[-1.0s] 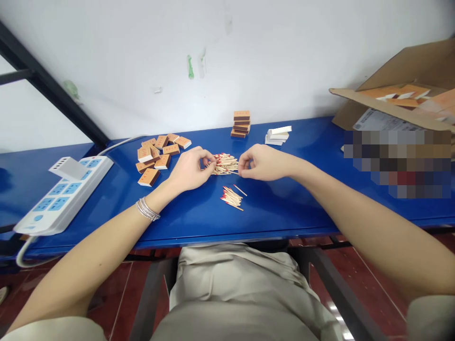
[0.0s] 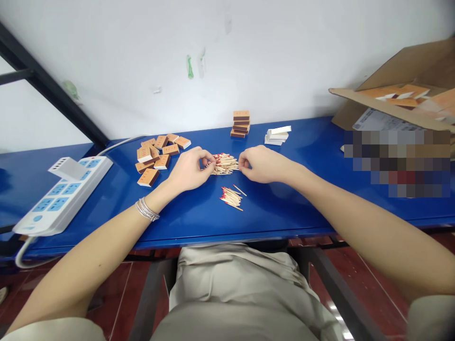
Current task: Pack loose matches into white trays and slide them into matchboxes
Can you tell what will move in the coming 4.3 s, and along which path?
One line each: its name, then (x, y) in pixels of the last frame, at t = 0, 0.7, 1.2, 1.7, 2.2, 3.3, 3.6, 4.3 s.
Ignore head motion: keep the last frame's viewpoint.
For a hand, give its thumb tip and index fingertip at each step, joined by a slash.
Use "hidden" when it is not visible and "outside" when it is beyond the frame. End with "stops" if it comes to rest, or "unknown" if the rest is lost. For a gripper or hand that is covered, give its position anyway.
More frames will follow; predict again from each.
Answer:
single red-tipped match: hidden hidden (226, 170) (229, 180) hidden hidden hidden hidden
left hand: (213, 165)/(214, 165) (214, 168)/(217, 166) (213, 166)/(215, 165) (212, 166)/(215, 164) (221, 172)/(224, 171) (236, 185)/(242, 184) (217, 164)/(221, 161) (207, 163)/(211, 161)
right hand: (245, 168)/(243, 171) (234, 184)/(238, 186) (230, 170)/(228, 173) (240, 182)/(242, 185) (238, 182)/(237, 183) (237, 172)/(230, 168) (234, 171)/(230, 169) (228, 170)/(226, 172)

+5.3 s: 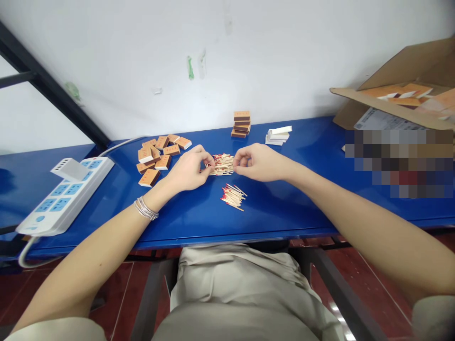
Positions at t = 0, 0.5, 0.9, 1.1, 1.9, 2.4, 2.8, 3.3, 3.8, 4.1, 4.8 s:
left hand: (211, 167)/(213, 168) (214, 166)/(218, 163) (211, 168)/(214, 167) (211, 167)/(214, 167) (222, 167)/(225, 159) (220, 165)/(222, 164) (219, 156)/(218, 156) (239, 188)/(246, 184) (213, 162)/(216, 158) (213, 162)/(216, 160) (215, 167)/(218, 167)
right hand: (239, 173)/(237, 173) (240, 173)/(241, 175) (240, 194)/(248, 191) (239, 186)/(247, 184) (233, 174)/(237, 176) (245, 190)/(250, 192) (235, 170)/(236, 169) (238, 164)/(237, 163) (238, 167)/(235, 167) (241, 163)/(239, 164) (239, 180)/(241, 181)

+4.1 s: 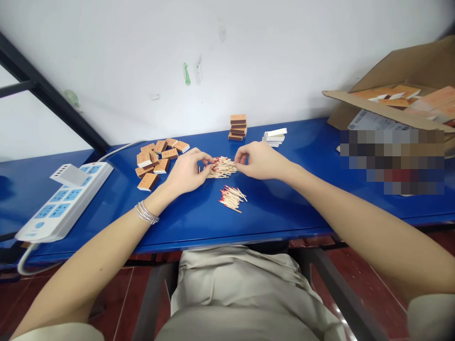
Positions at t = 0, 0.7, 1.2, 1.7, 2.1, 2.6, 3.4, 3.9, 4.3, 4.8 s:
single red-tipped match: hidden hidden hidden hidden hidden hidden (230, 175) (238, 182) hidden hidden
left hand: (211, 165)/(214, 163) (213, 170)/(216, 170) (214, 169)/(216, 169) (217, 173)/(220, 167) (219, 173)/(220, 170) (218, 173)/(220, 170) (219, 173)/(221, 169) (223, 180)/(221, 177) (233, 210)/(225, 194) (233, 206)/(227, 196)
right hand: (239, 166)/(237, 166) (236, 183)/(239, 183) (230, 168)/(230, 168) (238, 188)/(242, 188) (236, 172)/(234, 169) (237, 172)/(235, 172) (235, 175)/(236, 174) (247, 186)/(250, 188) (250, 207)/(246, 193) (245, 195)/(243, 190)

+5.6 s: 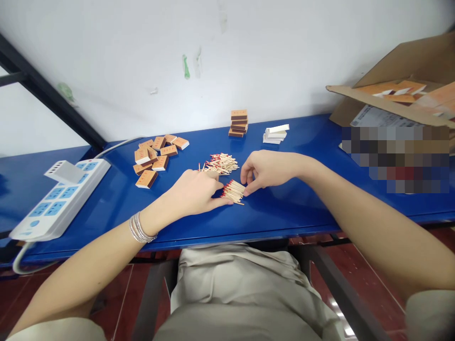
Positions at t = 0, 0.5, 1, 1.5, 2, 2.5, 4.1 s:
left hand: (232, 201)/(215, 194) (232, 201)/(220, 188) (231, 197)/(225, 190) (232, 193)/(224, 191) (230, 191)/(222, 190) (226, 188)/(220, 190) (227, 190)/(222, 187)
right hand: (246, 195)/(246, 189) (236, 205)/(241, 188) (233, 205)/(233, 192) (233, 193)/(231, 192) (234, 191)/(232, 188) (236, 188)/(238, 189) (234, 190)/(233, 193)

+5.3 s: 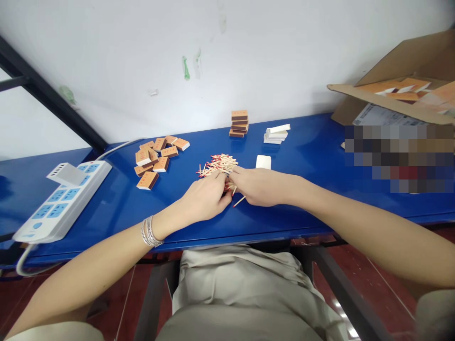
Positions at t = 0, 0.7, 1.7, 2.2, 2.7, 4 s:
small bundle of red-tipped matches: (230, 187) (231, 186) (237, 187) (230, 184) (241, 179) (263, 147)
left hand: (228, 192)/(226, 188) (228, 191)/(225, 191) (233, 191)/(225, 192) (230, 187)/(227, 179) (229, 182)/(231, 183) (261, 157)/(250, 162)
right hand: (245, 189)/(235, 189) (244, 190)/(238, 190) (248, 195)/(247, 195) (238, 192)/(235, 191) (243, 188)/(247, 191) (261, 161)/(253, 159)

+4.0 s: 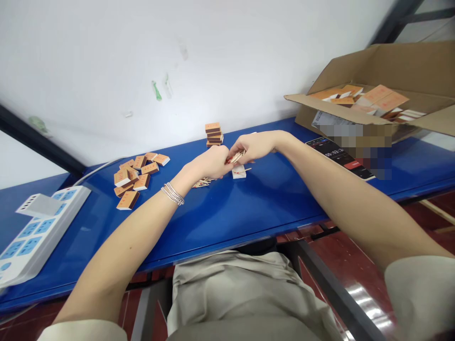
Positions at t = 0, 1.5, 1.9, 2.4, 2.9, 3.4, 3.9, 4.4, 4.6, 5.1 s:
small bundle of red-tipped matches: (235, 157) (232, 167) (223, 158) (214, 151) stops
white matchbox tray: (239, 171) (239, 171) (232, 169) (228, 173) (227, 174) (227, 178) stops
left hand: (234, 166)/(225, 172) (233, 175)/(227, 180) (222, 166)/(214, 172) (212, 161)/(207, 166) stops
right hand: (234, 171)/(229, 168) (242, 167)/(240, 162) (236, 168)/(237, 165) (234, 167)/(231, 166) (235, 169)/(225, 172) (242, 177)/(223, 178) (227, 185)/(221, 178) (225, 178)/(221, 184) (225, 181)/(223, 185) (220, 183)/(219, 185)

